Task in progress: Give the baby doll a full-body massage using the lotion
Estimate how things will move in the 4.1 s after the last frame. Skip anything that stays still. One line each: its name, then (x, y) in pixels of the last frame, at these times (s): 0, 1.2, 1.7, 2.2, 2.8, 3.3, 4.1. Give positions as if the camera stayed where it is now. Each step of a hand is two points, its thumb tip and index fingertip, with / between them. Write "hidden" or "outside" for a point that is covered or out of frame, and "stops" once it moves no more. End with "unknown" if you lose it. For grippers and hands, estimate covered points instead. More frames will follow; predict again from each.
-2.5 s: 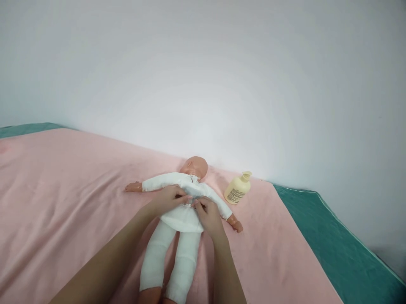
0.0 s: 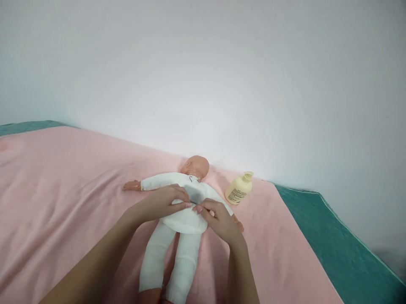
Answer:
right hand: (200, 206)/(193, 213) (196, 209)/(188, 212) (194, 206)/(189, 210) (199, 197)/(194, 199) (197, 190)/(191, 191) (197, 188)/(191, 187) (199, 189)/(195, 183)

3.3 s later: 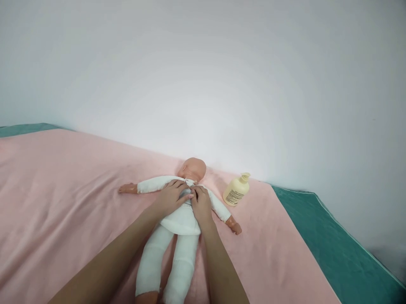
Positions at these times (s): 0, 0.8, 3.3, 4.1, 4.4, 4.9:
left hand: (191, 194)/(191, 188) (192, 196)/(192, 185) (188, 196)/(186, 201) (189, 195)/(191, 187) (189, 194)/(190, 188) (189, 192)/(188, 183)
right hand: (194, 190)/(188, 189) (196, 191)/(192, 185) (196, 200)/(192, 207) (195, 192)/(189, 189) (193, 193)/(187, 188) (193, 193)/(189, 185)

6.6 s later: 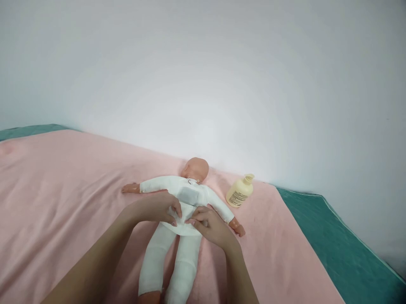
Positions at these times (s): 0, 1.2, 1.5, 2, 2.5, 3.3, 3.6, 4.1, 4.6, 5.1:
left hand: (174, 223)/(179, 219) (182, 211)/(186, 206) (184, 210)/(187, 208) (191, 194)/(192, 188) (191, 197)/(192, 187) (190, 193)/(192, 186) (189, 193)/(192, 187) (189, 194)/(192, 188) (190, 192)/(192, 185) (189, 191)/(191, 183)
right hand: (192, 219)/(185, 228) (196, 206)/(191, 211) (194, 206)/(191, 213) (197, 202)/(195, 192) (194, 204)/(195, 190) (197, 189)/(192, 190) (198, 192)/(192, 191) (198, 192)/(192, 189) (197, 192)/(192, 186) (197, 191)/(192, 186)

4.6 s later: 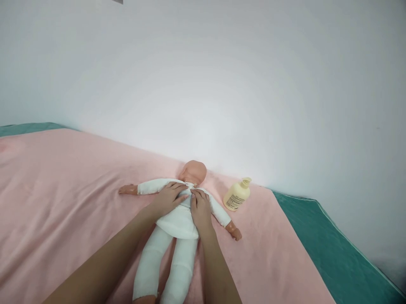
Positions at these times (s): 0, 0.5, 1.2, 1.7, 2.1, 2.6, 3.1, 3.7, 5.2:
left hand: (187, 194)/(189, 187) (187, 193)/(188, 186) (176, 239)/(179, 235) unknown
right hand: (194, 195)/(190, 188) (194, 194)/(190, 188) (191, 230)/(184, 239) (190, 225)/(185, 236) (190, 219)/(180, 224) (191, 211)/(185, 218) (191, 206)/(186, 212) (191, 200)/(190, 192) (190, 200)/(191, 190)

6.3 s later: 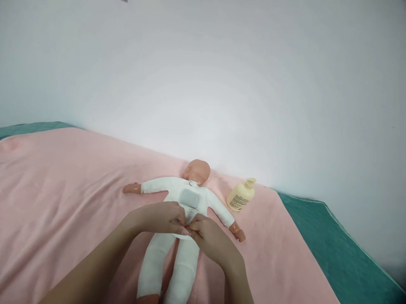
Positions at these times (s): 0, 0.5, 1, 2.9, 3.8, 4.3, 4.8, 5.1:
right hand: (191, 228)/(192, 244) (196, 221)/(197, 235) (198, 217)/(195, 230) (199, 204)/(192, 207) (196, 197)/(194, 190) (195, 197)/(194, 189) (200, 198)/(198, 191) (193, 220)/(194, 233)

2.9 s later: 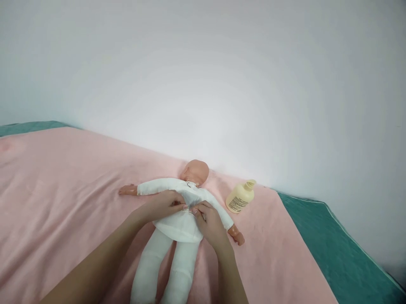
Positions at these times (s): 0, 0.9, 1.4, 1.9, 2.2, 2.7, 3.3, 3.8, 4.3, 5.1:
left hand: (187, 203)/(182, 211) (188, 197)/(190, 189) (188, 197)/(190, 188) (187, 197)/(189, 187) (177, 232)/(180, 228) (173, 236)/(178, 234) (176, 227)/(181, 223) (181, 214)/(182, 215) (188, 204)/(184, 210) (189, 200)/(190, 195)
right hand: (196, 207)/(189, 210) (193, 200)/(192, 192) (192, 199)/(191, 191) (198, 201)/(195, 193) (189, 225)/(190, 239) (185, 230)/(189, 245) (187, 219)/(183, 229) (189, 212)/(187, 221) (194, 205)/(190, 209) (192, 202)/(191, 196)

